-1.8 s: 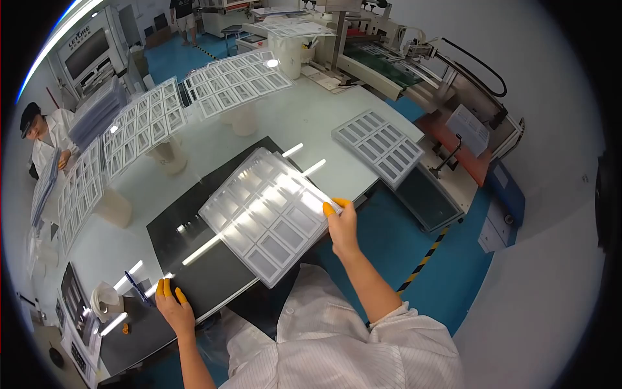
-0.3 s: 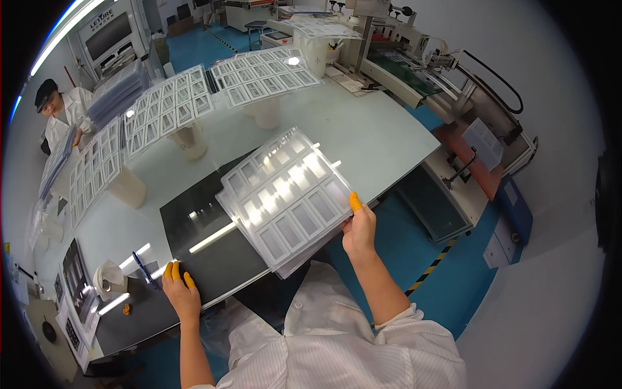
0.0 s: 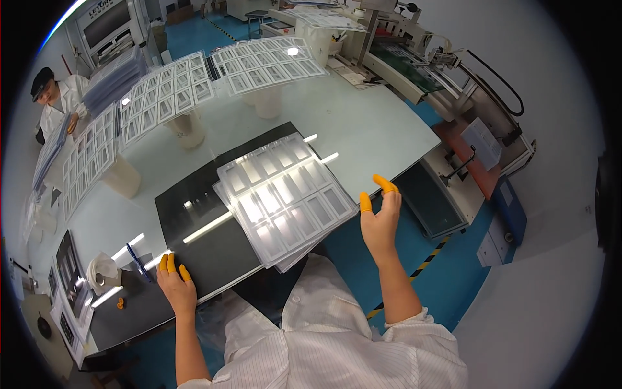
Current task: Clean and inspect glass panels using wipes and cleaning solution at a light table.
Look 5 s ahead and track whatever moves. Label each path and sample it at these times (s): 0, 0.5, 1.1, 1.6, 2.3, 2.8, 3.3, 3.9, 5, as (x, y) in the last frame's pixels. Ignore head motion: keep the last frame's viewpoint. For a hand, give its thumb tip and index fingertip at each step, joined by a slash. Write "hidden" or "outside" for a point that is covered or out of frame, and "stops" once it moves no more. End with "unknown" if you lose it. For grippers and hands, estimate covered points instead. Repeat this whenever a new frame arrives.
clear panel with white printed frames: (288, 197) (288, 197) (293, 196) (292, 199) (289, 198) (288, 203) (266, 223) (213, 316) (228, 325)
left hand: (180, 269)/(171, 257) (181, 269)/(173, 257) (181, 268)/(172, 257) (181, 269)/(173, 257) (182, 269)/(173, 257) (180, 267)/(172, 256) (177, 268)/(169, 256) (204, 249)/(192, 237) (225, 254)/(216, 252)
right hand: (367, 196)/(377, 181) (262, 265)/(271, 235) (265, 262)/(267, 242) (307, 227)/(327, 203) (324, 221)/(354, 203) (332, 212)/(354, 199) (315, 249)/(302, 243) (290, 316)/(269, 293) (274, 297)/(258, 274)

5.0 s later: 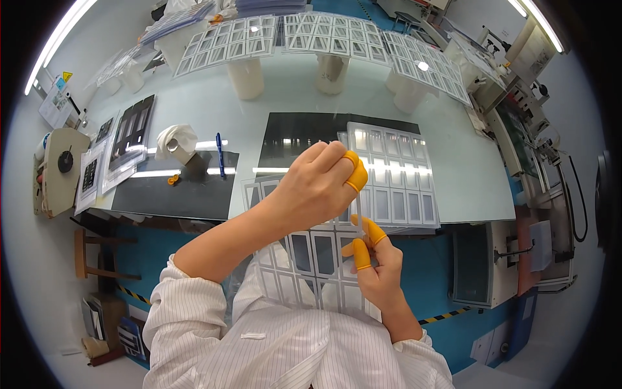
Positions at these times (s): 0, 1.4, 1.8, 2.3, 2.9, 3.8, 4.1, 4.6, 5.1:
clear panel with white printed frames: (309, 248) (341, 172) (353, 169) (353, 180) (397, 121) (329, 190) (363, 175) (426, 58) hidden
thin clear protective film: (309, 248) (195, 277) hidden hidden hidden hidden hidden hidden hidden
thin clear protective film: hidden hidden hidden hidden hidden (329, 190) (344, 167) (341, 207) hidden
left hand: (347, 185)/(346, 177) (197, 298)/(192, 296) (248, 314)/(247, 310) (263, 203)/(275, 201) (354, 222)/(354, 204) (325, 106)/(321, 83) (350, 148)/(342, 124) (297, 244)/(287, 250) (216, 265)/(212, 280)
right hand: (358, 248)/(360, 220) (424, 154)/(413, 152) (439, 153)/(425, 153) (445, 162)/(431, 162) (384, 127)/(422, 128) (409, 205)/(430, 207) (435, 170)/(457, 171) (542, 86)/(535, 80) unknown

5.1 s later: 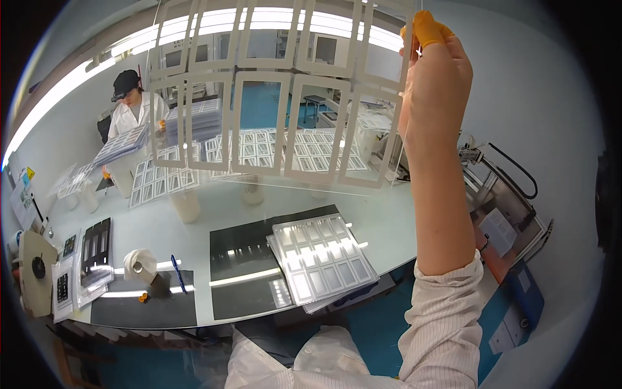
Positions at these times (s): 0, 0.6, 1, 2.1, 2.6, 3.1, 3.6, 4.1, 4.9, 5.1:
clear panel with white printed frames: (277, 63) (260, 65) (278, 80) (301, 166) (305, 197) (292, 203) (295, 174) (279, 190) (269, 176) (270, 156)
left hand: (200, 371)/(200, 385) outside (216, 333)/(218, 330) (248, 299)/(243, 288) (242, 291)/(240, 288) (239, 287)/(238, 284) (230, 273)/(226, 268) (222, 287)/(227, 282) (271, 305)/(264, 300) (285, 292)/(270, 287)
right hand: (424, 32)/(418, 24) (411, 10)/(405, 7) (410, 29)/(399, 33) (437, 161)/(429, 153) (423, 187)/(419, 174) (413, 201)/(415, 192) (419, 167)/(418, 154) (394, 198)/(398, 183) (390, 179)/(391, 166) (375, 133)/(376, 127)

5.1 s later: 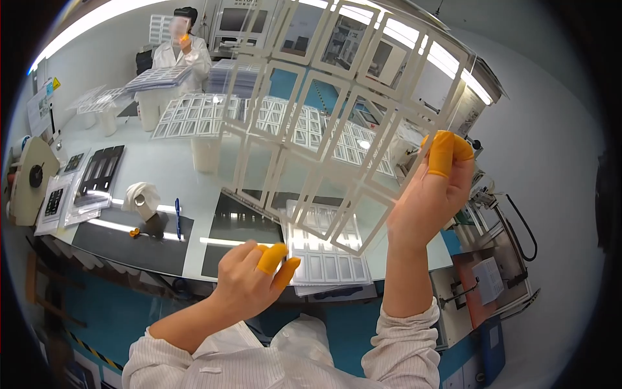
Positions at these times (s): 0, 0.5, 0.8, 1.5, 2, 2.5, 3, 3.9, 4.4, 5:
clear panel with white printed frames: (335, 126) (277, 113) (279, 119) (280, 124) stops
clear panel with white printed frames: (328, 243) (328, 243) (328, 243) (328, 243) (328, 243) (328, 243) (324, 249) (318, 250) (279, 280) (251, 301)
left hand: (294, 268)/(283, 258) (277, 196)/(269, 200) (271, 139)/(274, 153) (277, 140)/(278, 152) (278, 141)/(278, 153) (277, 140)/(275, 154) (284, 271)/(279, 266) (277, 273)/(278, 263) (251, 254)/(258, 237) (287, 242)/(288, 232)
right hand: (442, 142)/(442, 138) (351, 168)/(349, 162) (314, 266)/(317, 255) (290, 290)/(301, 275) (292, 286)/(303, 274) (294, 287)/(301, 271) (351, 276)/(372, 272) (352, 286)/(364, 281) (337, 273)/(333, 262) (301, 291)/(297, 276)

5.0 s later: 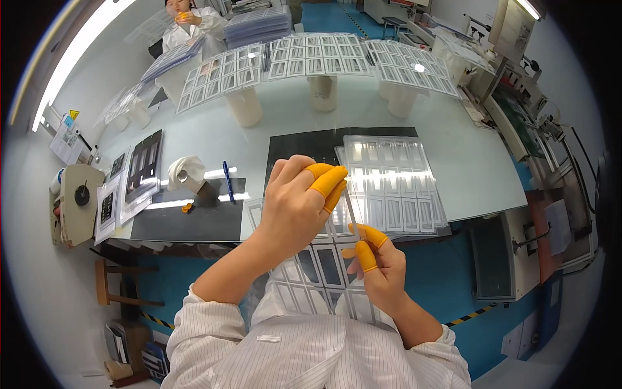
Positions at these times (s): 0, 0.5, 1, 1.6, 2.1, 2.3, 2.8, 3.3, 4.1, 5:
clear panel with white printed frames: (311, 258) (312, 251) (298, 260) (335, 186) (337, 185) (344, 179) (340, 190) (357, 118) (326, 200) (371, 114)
thin clear protective film: (311, 258) (316, 252) (317, 303) (224, 302) hidden hidden hidden hidden hidden hidden
left hand: (339, 189)/(337, 177) (329, 248)/(321, 240) (284, 325)/(269, 328) (221, 320)/(216, 321) (276, 341)/(275, 336) (254, 340)/(251, 344) (262, 230)/(274, 223) (326, 228)/(325, 211) (296, 114)/(281, 91) (310, 240)/(301, 250)
right hand: (362, 247)/(357, 228) (359, 247)/(356, 232) (345, 232)/(342, 229) (416, 157)/(406, 154) (425, 151)/(411, 151) (438, 156)/(425, 154) (439, 160)/(426, 160) (349, 130)/(378, 115) (399, 189)/(413, 185) (475, 74)/(469, 66)

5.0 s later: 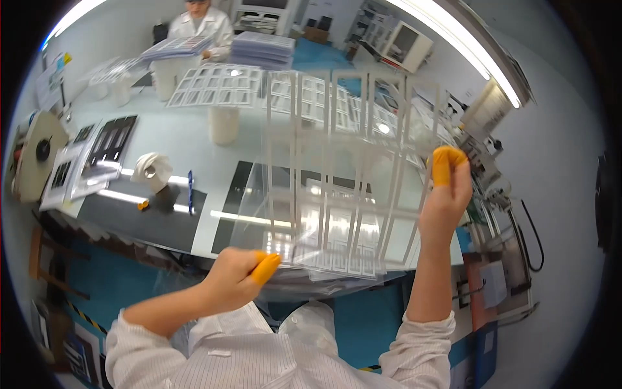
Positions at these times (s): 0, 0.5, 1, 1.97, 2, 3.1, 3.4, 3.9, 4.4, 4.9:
clear panel with white printed frames: (350, 170) (415, 64) (426, 20) (434, 53) (432, 52) (399, 149) (382, 162) (364, 171) (335, 129) (224, 83)
left hand: (276, 264)/(264, 273) (170, 297)/(166, 312) (174, 306)/(165, 313) (219, 246)/(221, 236) (221, 235)/(224, 220) (265, 244)/(266, 233) (263, 237)/(262, 230) (265, 236)/(264, 230) (303, 234)/(287, 231) (240, 151)/(239, 160)
right hand: (440, 158)/(438, 151) (540, 100)/(536, 89) unknown

